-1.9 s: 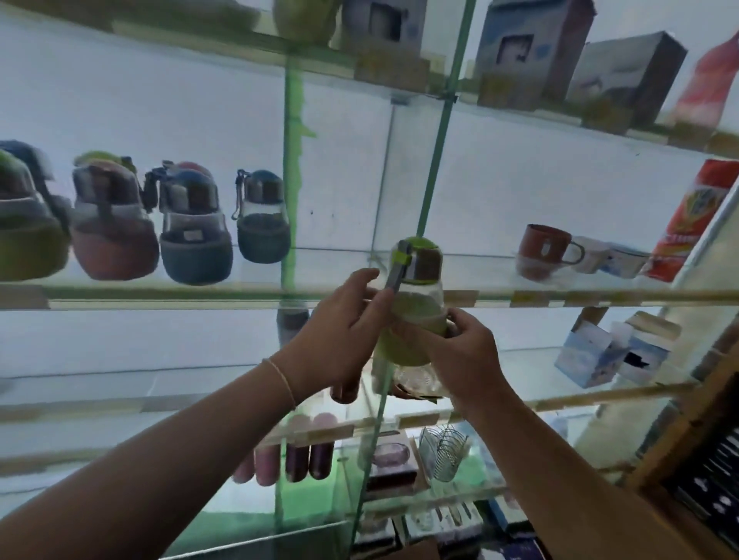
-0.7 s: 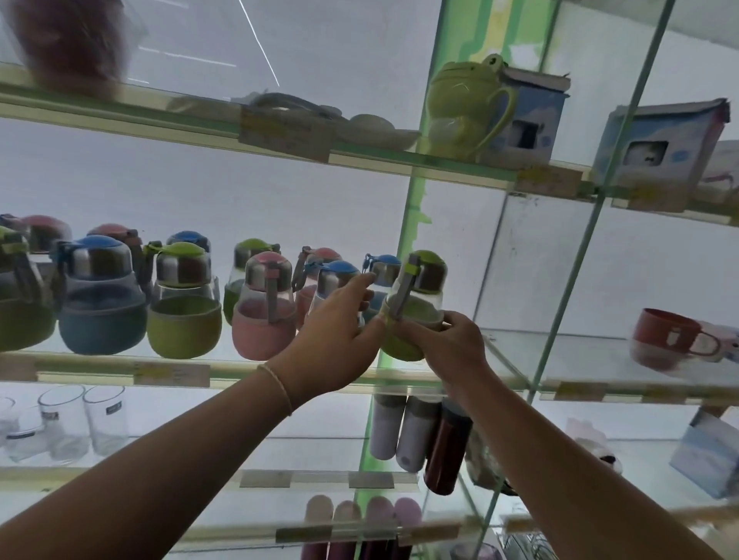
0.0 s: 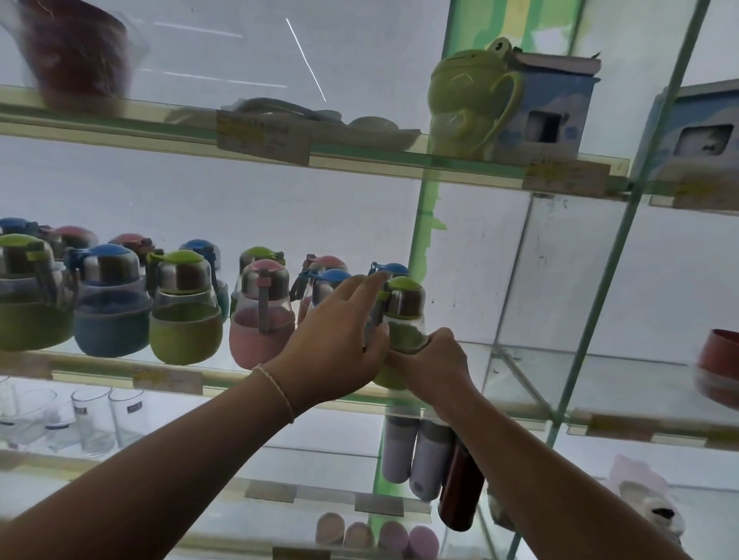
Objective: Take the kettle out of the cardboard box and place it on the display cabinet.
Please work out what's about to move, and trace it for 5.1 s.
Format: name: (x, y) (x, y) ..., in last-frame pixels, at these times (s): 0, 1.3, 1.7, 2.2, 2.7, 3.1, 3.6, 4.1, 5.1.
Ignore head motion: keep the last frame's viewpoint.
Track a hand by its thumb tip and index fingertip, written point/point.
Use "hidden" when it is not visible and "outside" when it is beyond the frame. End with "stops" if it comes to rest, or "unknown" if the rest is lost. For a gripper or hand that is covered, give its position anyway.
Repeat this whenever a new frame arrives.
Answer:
green-sleeved glass bottle: (401, 333) (393, 332) (393, 332) (393, 332) (393, 332) (393, 333) (405, 329) (389, 314) (40, 287)
left hand: (387, 321)/(387, 266) (372, 280)/(358, 276) (384, 286)/(362, 280) (385, 288)/(361, 281) (385, 288)/(361, 283) (383, 290)/(361, 282) (404, 347)/(374, 296) (405, 333)/(353, 270) (43, 305)/(4, 240)
right hand: (368, 343)/(415, 339) (414, 275)/(419, 283) (382, 277)/(396, 271) (386, 283)/(396, 272) (405, 262)/(420, 256) (386, 298)/(389, 278) (396, 302)/(407, 277) (378, 286)/(394, 243) (6, 249)/(55, 199)

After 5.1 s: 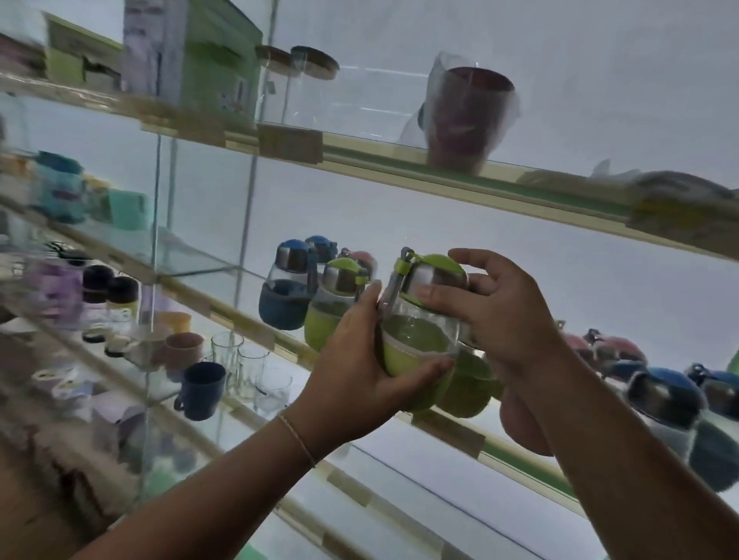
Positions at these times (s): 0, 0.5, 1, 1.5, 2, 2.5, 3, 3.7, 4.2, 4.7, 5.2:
green-sleeved glass bottle: (420, 331) (274, 269) (225, 246) (244, 265) stops
blue-sleeved glass bottle: (401, 330) (401, 330) (401, 330) (401, 330) (401, 330) (401, 330) (407, 336) (415, 316) (527, 376) outside outside
left hand: (452, 360)/(409, 284) (288, 295)/(252, 231) (233, 264)/(207, 229) (250, 278)/(230, 245) (250, 268)/(221, 246) (309, 237)/(299, 218) (394, 321)/(396, 302) (432, 332)/(407, 295) (580, 401)/(527, 319) outside outside
right hand: (418, 296)/(445, 253) (251, 236)/(289, 209) (198, 218)/(231, 199) (222, 236)/(239, 226) (227, 228)/(250, 210) (322, 234)/(341, 209) (395, 304)/(396, 287) (411, 288)/(423, 248) (528, 334)/(544, 280) outside outside

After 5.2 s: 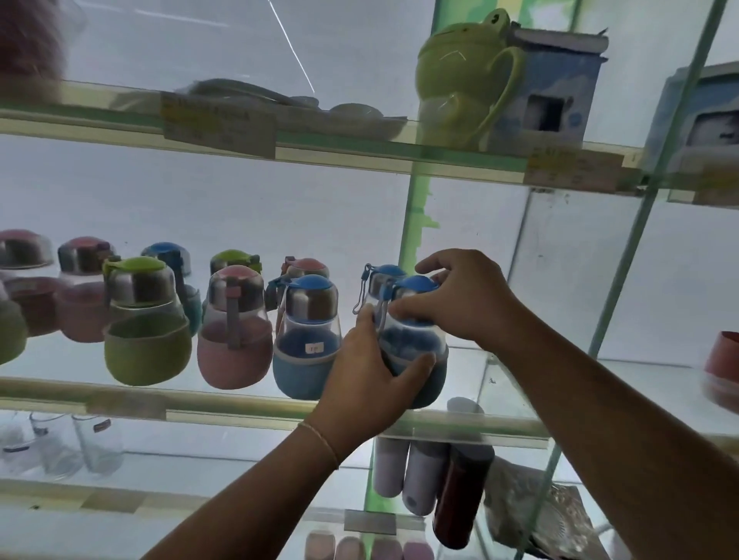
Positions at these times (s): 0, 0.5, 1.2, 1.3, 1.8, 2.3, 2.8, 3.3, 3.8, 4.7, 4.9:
blue-sleeved glass bottle: (413, 342) (397, 343) (395, 349) (396, 348) (415, 360) stops
pink-sleeved glass bottle: (298, 281) (298, 281) (298, 281) (298, 281) (300, 279) (305, 278) (312, 224) (245, 202) (137, 202) (44, 278) (46, 294)
left hand: (431, 350)/(395, 306) (413, 347)/(357, 287) (346, 356)/(300, 335) (339, 356)/(287, 339) (323, 343)/(280, 308) (270, 303)/(259, 307) (283, 269)/(274, 253) (221, 244)/(203, 211) (93, 237)/(63, 186) outside (1, 322)/outside
right hand: (392, 306)/(414, 269) (370, 312)/(392, 284) (365, 308)/(389, 280) (350, 295)/(374, 258) (288, 252)/(310, 260) (289, 270)/(312, 264) (315, 189)/(332, 195) (278, 186)/(285, 189) (167, 180)/(179, 184) outside/(30, 230) (2, 262)/(41, 255)

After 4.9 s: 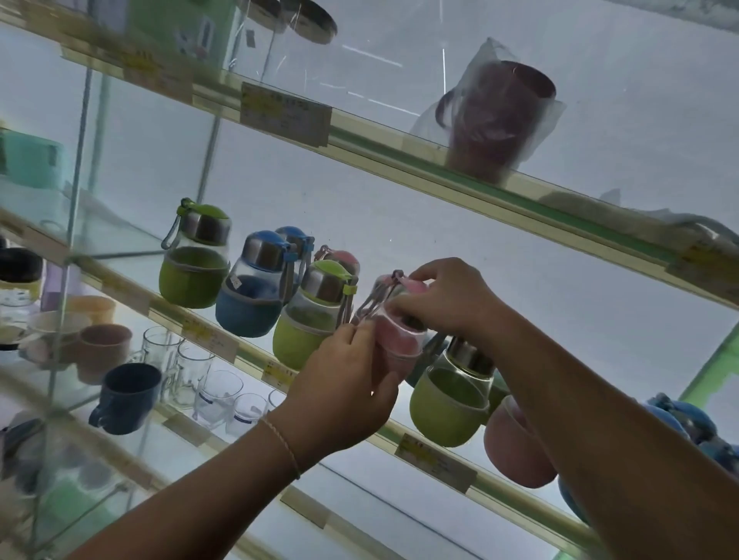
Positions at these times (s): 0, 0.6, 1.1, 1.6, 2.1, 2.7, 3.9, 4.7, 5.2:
pink-sleeved glass bottle: (396, 333) (384, 342) (372, 343) stops
blue-sleeved glass bottle with white sticker: (622, 470) (622, 470) (622, 470) (622, 470) (623, 470) (620, 459) (593, 421) stops
left hand: (404, 365)/(391, 310) (394, 381)/(377, 327) (435, 400)/(414, 343) (609, 485)/(599, 440) (668, 547)/(645, 491) (672, 529)/(617, 444) (632, 483)/(580, 410) (650, 498)/(575, 416) (662, 513)/(586, 425)
right hand: (394, 302)/(406, 299) (370, 314)/(385, 312) (428, 289)/(442, 268) (590, 346)/(587, 332) (644, 435)/(620, 399) (647, 434)/(616, 374) (606, 401)/(597, 368) stops

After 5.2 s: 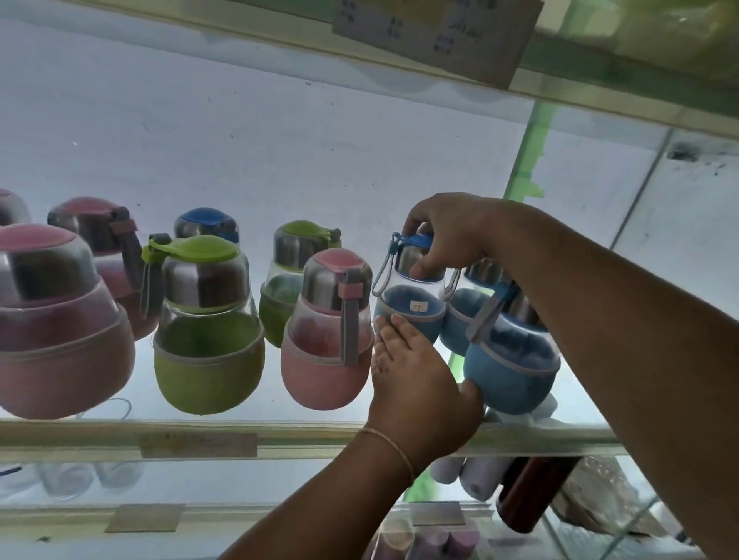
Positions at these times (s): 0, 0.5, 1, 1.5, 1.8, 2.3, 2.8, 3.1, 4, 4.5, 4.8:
blue-sleeved glass bottle with white sticker: (412, 294) (418, 297) (410, 311) (410, 311) (410, 311) (410, 311) (410, 311) (410, 311) (410, 311) hidden hidden
teal-sleeved glass bottle with blue cap: (208, 233) (208, 233) (208, 233) (208, 233) (208, 233) (212, 225) (219, 215) (223, 177) (402, 168) (478, 204) (489, 235)
left hand: (475, 367)/(401, 306) (472, 353)/(424, 284) (433, 364)/(409, 289) (322, 309)/(288, 231) (231, 252)/(177, 160) (223, 236)/(136, 147) (224, 225)/(148, 149) (235, 199)/(135, 110) (435, 225)/(350, 97) (514, 259)/(447, 142) (531, 292)/(461, 181)
right hand: (409, 272)/(402, 236) (412, 273)/(405, 239) (370, 262)/(351, 216) (318, 216)/(297, 195) (239, 209)/(226, 188) (178, 233)/(191, 210) (184, 220)/(192, 188) (224, 155)/(239, 124) (435, 135)/(442, 139) (495, 163)/(498, 150) (493, 207)/(503, 162)

